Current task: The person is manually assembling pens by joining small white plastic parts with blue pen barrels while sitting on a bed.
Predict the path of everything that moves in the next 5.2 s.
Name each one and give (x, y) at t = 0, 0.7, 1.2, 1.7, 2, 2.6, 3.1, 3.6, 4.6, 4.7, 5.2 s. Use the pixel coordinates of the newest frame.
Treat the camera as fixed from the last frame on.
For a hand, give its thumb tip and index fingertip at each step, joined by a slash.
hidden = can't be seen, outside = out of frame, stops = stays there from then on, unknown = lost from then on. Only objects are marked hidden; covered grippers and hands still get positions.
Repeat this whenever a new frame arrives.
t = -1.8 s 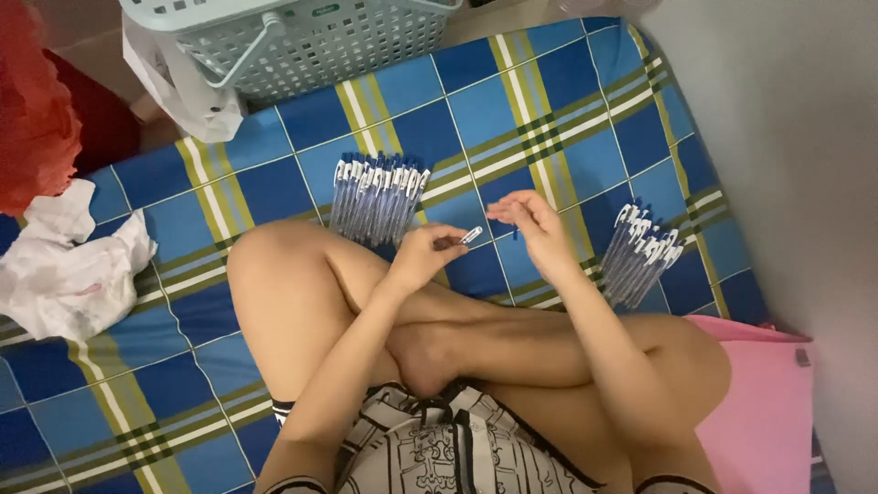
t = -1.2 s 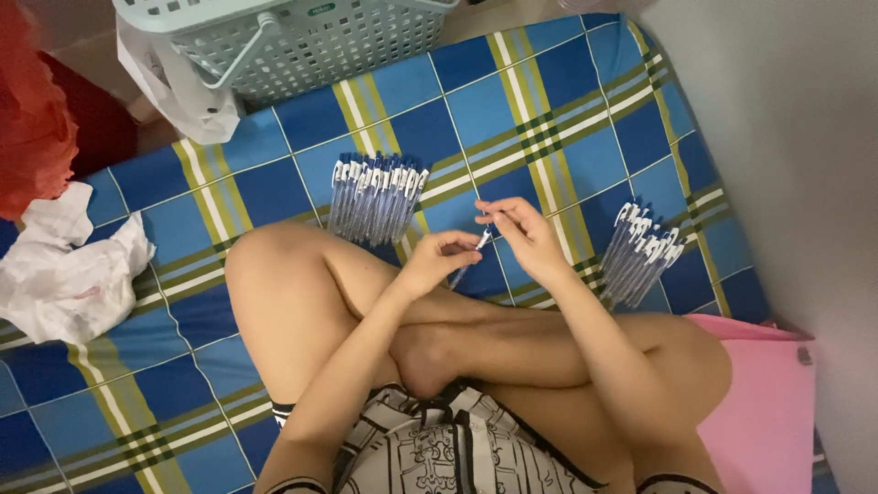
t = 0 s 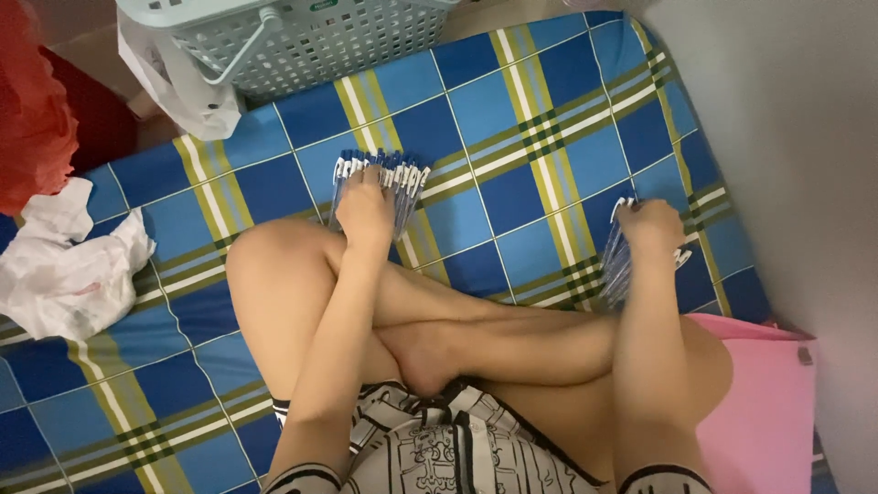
blue pen with white clip: (624, 231) (477, 233) (478, 230) (469, 226) (452, 214) (444, 221) (458, 229) (461, 234) (464, 237) (465, 237) (470, 243)
left hand: (386, 187)/(373, 171) (483, 244)/(487, 227) (476, 237)/(484, 226) (458, 215)/(464, 224) (445, 208)/(451, 212) (439, 217)/(451, 204) (461, 232)/(469, 220) (464, 237)/(474, 225) (469, 237)/(479, 225) (472, 238)/(481, 226) (475, 248)/(485, 239)
right hand: (624, 212)/(625, 224) (504, 209)/(501, 212) (536, 194)/(520, 196) (486, 207)/(484, 235) (494, 239)/(491, 233) (507, 212)/(504, 206) (510, 213)/(507, 210) (509, 220)/(501, 223) (505, 214)/(497, 194) (501, 216)/(492, 199) (488, 226)/(512, 253)

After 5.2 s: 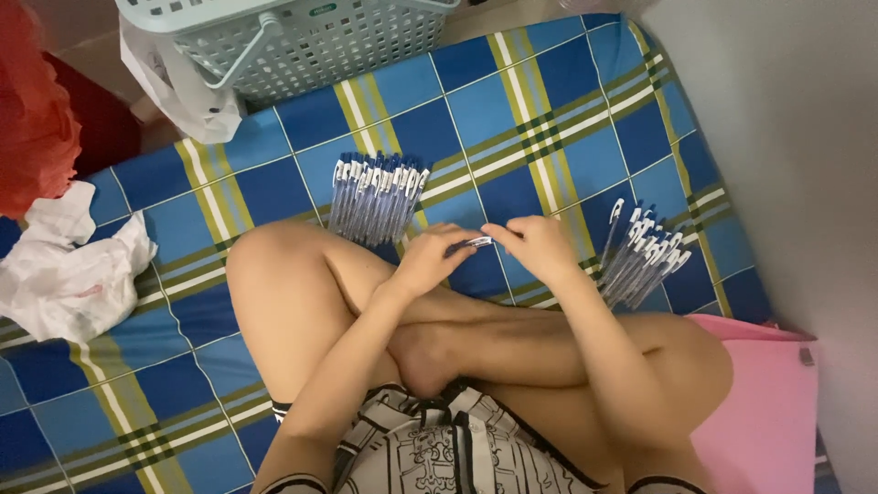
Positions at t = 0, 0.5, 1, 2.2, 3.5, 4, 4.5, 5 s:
blue pen with white clip: (468, 243) (369, 177) (352, 197) hidden hidden hidden hidden hidden
blue pen with white clip: (612, 232) (612, 232) (603, 231) (478, 226) (445, 213) (457, 244) (466, 232) (470, 234)
left hand: (473, 247)/(483, 239) (378, 170)/(378, 164) (373, 183)/(364, 173) (480, 233)/(489, 226) (445, 218)/(445, 211) (458, 230)/(463, 230) (470, 237)/(469, 229) (472, 242)/(472, 233)
right hand: (486, 225)/(510, 253) (612, 212)/(624, 208) (602, 213)/(622, 194) (519, 191)/(517, 190) (539, 183)/(533, 182) (536, 183)/(526, 197) (543, 178)/(530, 191) (531, 194)/(511, 187)

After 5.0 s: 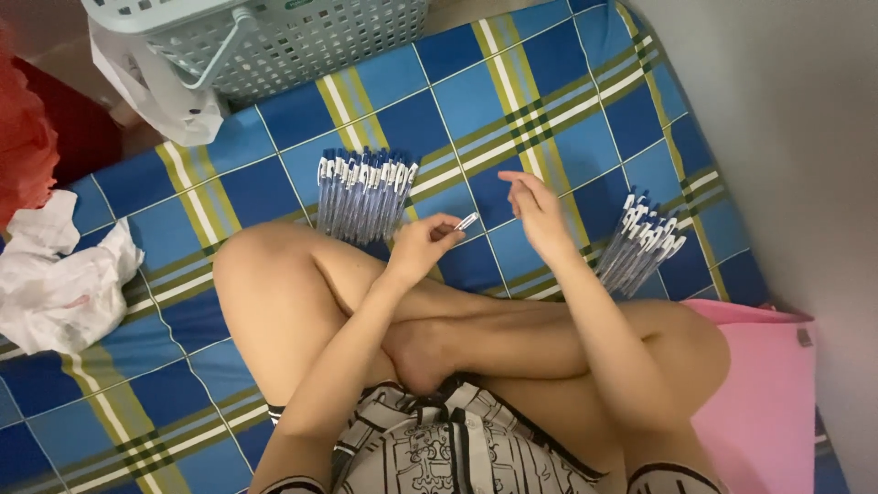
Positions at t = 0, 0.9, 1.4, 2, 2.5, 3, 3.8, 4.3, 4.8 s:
blue pen with white clip: (457, 229) (461, 233) (456, 232) (330, 188) hidden hidden hidden hidden hidden
blue pen with white clip: hidden hidden hidden hidden hidden (633, 200) (470, 238) (475, 234) (475, 245)
bunch of blue pens with white clips: (641, 244) (641, 244) (641, 244) (635, 245) (608, 233) (608, 225) stops
left hand: (462, 236)/(462, 227) (461, 239)/(466, 228) (461, 237)/(464, 230) (342, 179)/(340, 177) (366, 172)/(340, 142) (434, 198)/(435, 172) (486, 241)/(492, 230) (483, 235)/(486, 227) (483, 236)/(491, 243)
right hand: (520, 186)/(499, 179) (495, 213)/(490, 227) (492, 205)/(503, 257) (649, 213)/(688, 222) (607, 198)/(650, 208) (633, 181)/(644, 185) (501, 220)/(498, 221) (499, 204)/(488, 205) (577, 171)/(567, 174)

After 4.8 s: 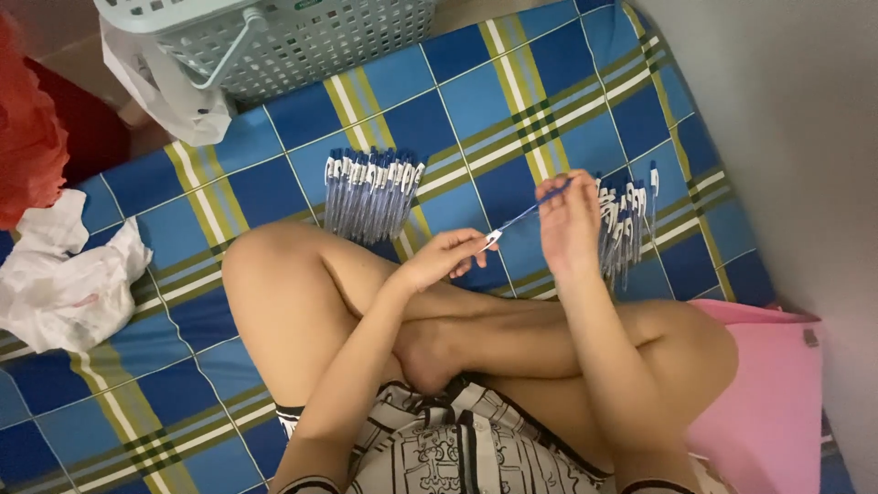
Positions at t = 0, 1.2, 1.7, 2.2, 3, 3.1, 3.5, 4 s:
blue pen with white clip: (479, 248) (471, 225) (437, 202) (431, 234) (446, 230) (447, 231) (465, 242) (466, 241)
left hand: (486, 240)/(495, 247) (474, 210)/(472, 216) (442, 206)/(448, 200) (430, 214)/(448, 212) (454, 235)/(458, 222) (455, 236)/(460, 223) (469, 248)/(473, 234) (469, 247)/(471, 232)
right hand: (581, 175)/(571, 178) (494, 205)/(475, 222) (518, 195)/(509, 197) (525, 186)/(515, 197) (515, 191)/(511, 201) (489, 209)/(491, 212) (503, 204)/(490, 199) (487, 214)/(474, 208)

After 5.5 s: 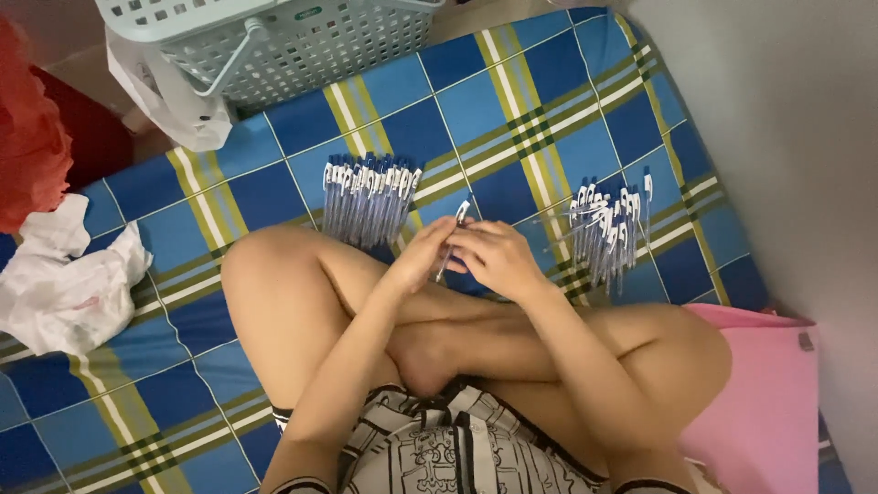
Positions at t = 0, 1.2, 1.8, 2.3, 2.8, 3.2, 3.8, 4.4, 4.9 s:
blue pen with white clip: (451, 240) (461, 231) (438, 213) (435, 233) (443, 233) (446, 237) (468, 247) (453, 242) (333, 191)
blue pen with white clip: hidden hidden hidden hidden hidden hidden (567, 235) (563, 223) (560, 216)
left hand: (458, 215)/(470, 220) (465, 228)/(467, 231) (433, 214)/(443, 210) (436, 228)/(439, 207) (451, 241)/(450, 224) (450, 245)/(453, 230) (469, 257)/(471, 241) (455, 247)/(461, 237) (347, 183)/(346, 173)
right hand: (461, 243)/(443, 235) (511, 212)/(494, 206) (503, 208)/(498, 201) (523, 188)/(515, 196) (531, 182)/(518, 196) (511, 192)/(501, 200) (492, 207)/(479, 197) (486, 227)/(491, 246) (535, 219)/(549, 228)

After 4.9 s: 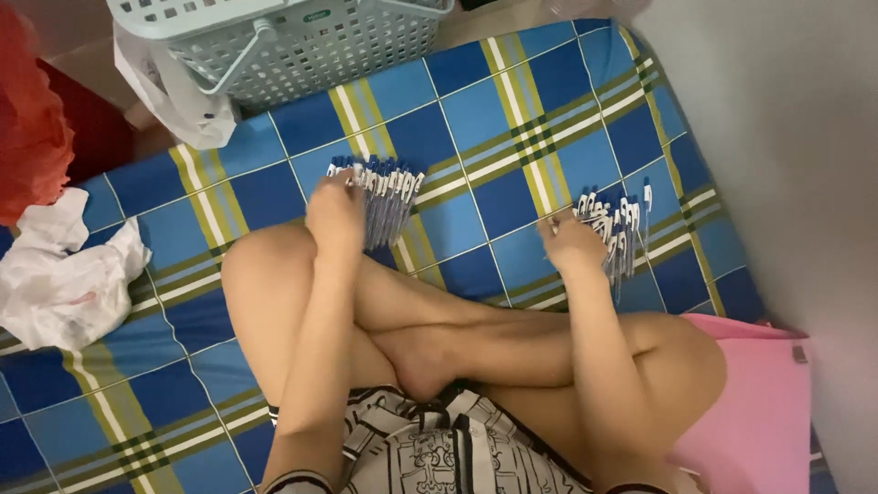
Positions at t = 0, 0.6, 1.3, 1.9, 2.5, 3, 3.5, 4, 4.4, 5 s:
blue pen with white clip: (562, 224) (506, 203) (466, 240) (470, 243) (469, 255) (461, 218) (439, 202) (417, 223) (439, 238) (447, 241)
left hand: (352, 185)/(352, 174) (403, 189)/(396, 175) (474, 247)/(472, 238) (474, 246)/(478, 239) (478, 256)/(489, 254) (454, 220)/(464, 223) (436, 201)/(446, 206) (427, 222)/(425, 195) (444, 235)/(448, 216) (452, 249)/(455, 233)
right hand: (538, 225)/(551, 235) (502, 236)/(509, 229) (483, 218)/(487, 219) (494, 211)/(486, 208) (552, 184)/(544, 191) (491, 204)/(478, 229) (483, 225)/(478, 224) (510, 202)/(505, 200) (520, 192)/(514, 204) (482, 220)/(481, 210)

